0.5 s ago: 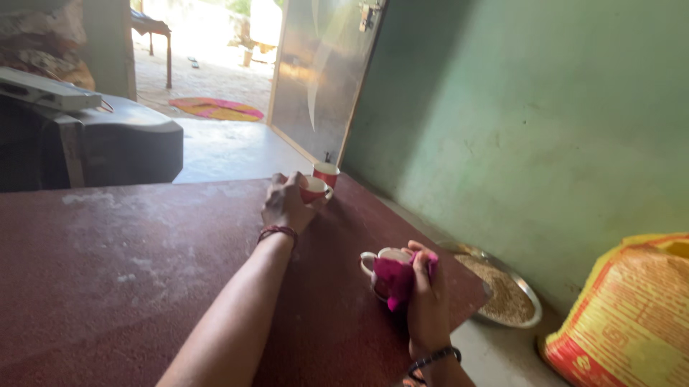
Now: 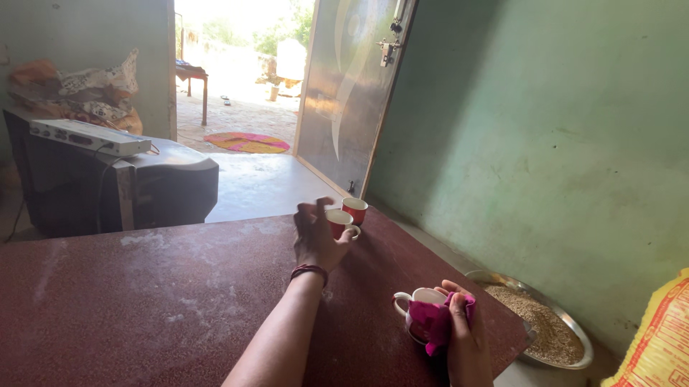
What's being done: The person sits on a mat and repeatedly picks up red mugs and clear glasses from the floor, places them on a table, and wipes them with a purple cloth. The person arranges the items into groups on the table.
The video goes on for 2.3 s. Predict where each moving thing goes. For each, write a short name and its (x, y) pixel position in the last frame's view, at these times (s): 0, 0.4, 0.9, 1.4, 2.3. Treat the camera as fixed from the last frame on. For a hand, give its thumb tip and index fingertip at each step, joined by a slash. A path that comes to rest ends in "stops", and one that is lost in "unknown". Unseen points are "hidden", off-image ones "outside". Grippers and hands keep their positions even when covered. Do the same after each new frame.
left hand: (349, 234)/(329, 205) (363, 234)/(337, 211) (344, 236)/(337, 238) (328, 241)/(310, 207) (341, 241)/(318, 214)

